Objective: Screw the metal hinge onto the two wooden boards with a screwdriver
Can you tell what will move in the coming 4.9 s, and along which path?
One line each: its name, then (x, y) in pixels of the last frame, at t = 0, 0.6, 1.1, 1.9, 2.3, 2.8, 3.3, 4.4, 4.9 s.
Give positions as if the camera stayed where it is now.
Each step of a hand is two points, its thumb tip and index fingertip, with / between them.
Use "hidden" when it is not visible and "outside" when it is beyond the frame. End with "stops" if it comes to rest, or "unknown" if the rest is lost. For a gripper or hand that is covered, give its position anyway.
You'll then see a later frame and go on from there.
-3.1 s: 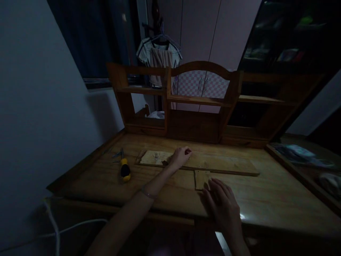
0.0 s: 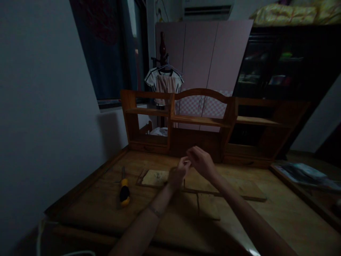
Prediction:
left hand: (194, 162)/(193, 160) (204, 169)/(200, 163) (206, 168)/(203, 168) (206, 172)/(207, 171) (206, 173)/(206, 173) (204, 172)/(204, 168) (203, 169)/(200, 166) (203, 171)/(202, 170) (204, 171)/(201, 170)
right hand: (188, 155)/(186, 156) (205, 174)/(200, 170) (205, 173)/(202, 173) (204, 176)/(202, 166) (203, 177)/(201, 167) (203, 177)/(201, 166) (205, 175)/(203, 164) (206, 173)/(202, 171) (206, 175)/(203, 172)

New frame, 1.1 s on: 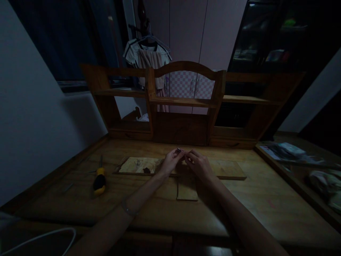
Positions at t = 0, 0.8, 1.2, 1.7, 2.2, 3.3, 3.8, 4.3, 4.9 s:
small metal hinge: (180, 151) (186, 153) (186, 155) (183, 155) (184, 151) (186, 155) (186, 156) (184, 155) (186, 153)
right hand: (186, 157)/(184, 157) (186, 160)/(183, 150) (184, 161)/(183, 151) (184, 161)/(182, 150) (186, 159)/(185, 148) (187, 157)/(183, 155) (187, 159)/(184, 156) (188, 158)/(186, 157) (190, 155)/(188, 154)

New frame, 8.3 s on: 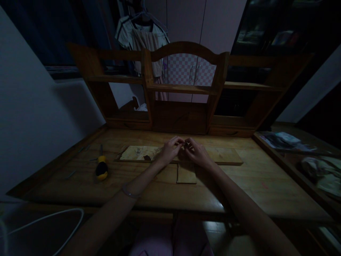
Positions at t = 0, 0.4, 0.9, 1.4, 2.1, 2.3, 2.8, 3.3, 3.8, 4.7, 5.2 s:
left hand: (183, 144)/(184, 144) (182, 141)/(182, 142) (182, 142)/(181, 141) (182, 142)/(183, 142) (183, 144)/(184, 144) (183, 144)/(184, 143) (183, 144)/(184, 143) (182, 144)/(183, 143) (182, 143)/(183, 142) (183, 143)/(178, 142) (184, 143)/(181, 137)
right hand: (186, 149)/(184, 146) (186, 146)/(186, 144) (184, 147)/(185, 142) (186, 146)/(185, 143) (189, 144)/(186, 145) (188, 147)/(184, 144) (187, 145)/(183, 141) (186, 145)/(184, 141) (188, 143)/(185, 139) stops

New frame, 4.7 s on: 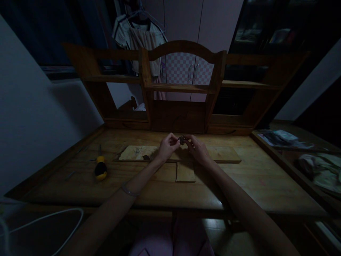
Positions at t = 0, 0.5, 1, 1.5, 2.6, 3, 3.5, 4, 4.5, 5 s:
small metal hinge: (182, 140) (184, 140) (184, 145) (184, 145) (183, 151) (185, 157) (185, 157) (182, 159) stops
left hand: (182, 142)/(176, 141) (183, 142)/(179, 136) (182, 141)/(181, 141) (182, 141)/(181, 141) (185, 148)/(185, 149) (186, 156)/(186, 155) (184, 156)/(185, 156) (183, 155)/(182, 154) (182, 150)/(181, 150) (182, 149)/(182, 150)
right hand: (186, 142)/(184, 139) (188, 141)/(183, 139) (187, 142)/(183, 138) (188, 142)/(183, 140) (185, 147)/(181, 145) (186, 146)/(183, 144) (187, 146)/(184, 144) (186, 159)/(183, 157) (187, 161)/(184, 160) (188, 162)/(186, 162)

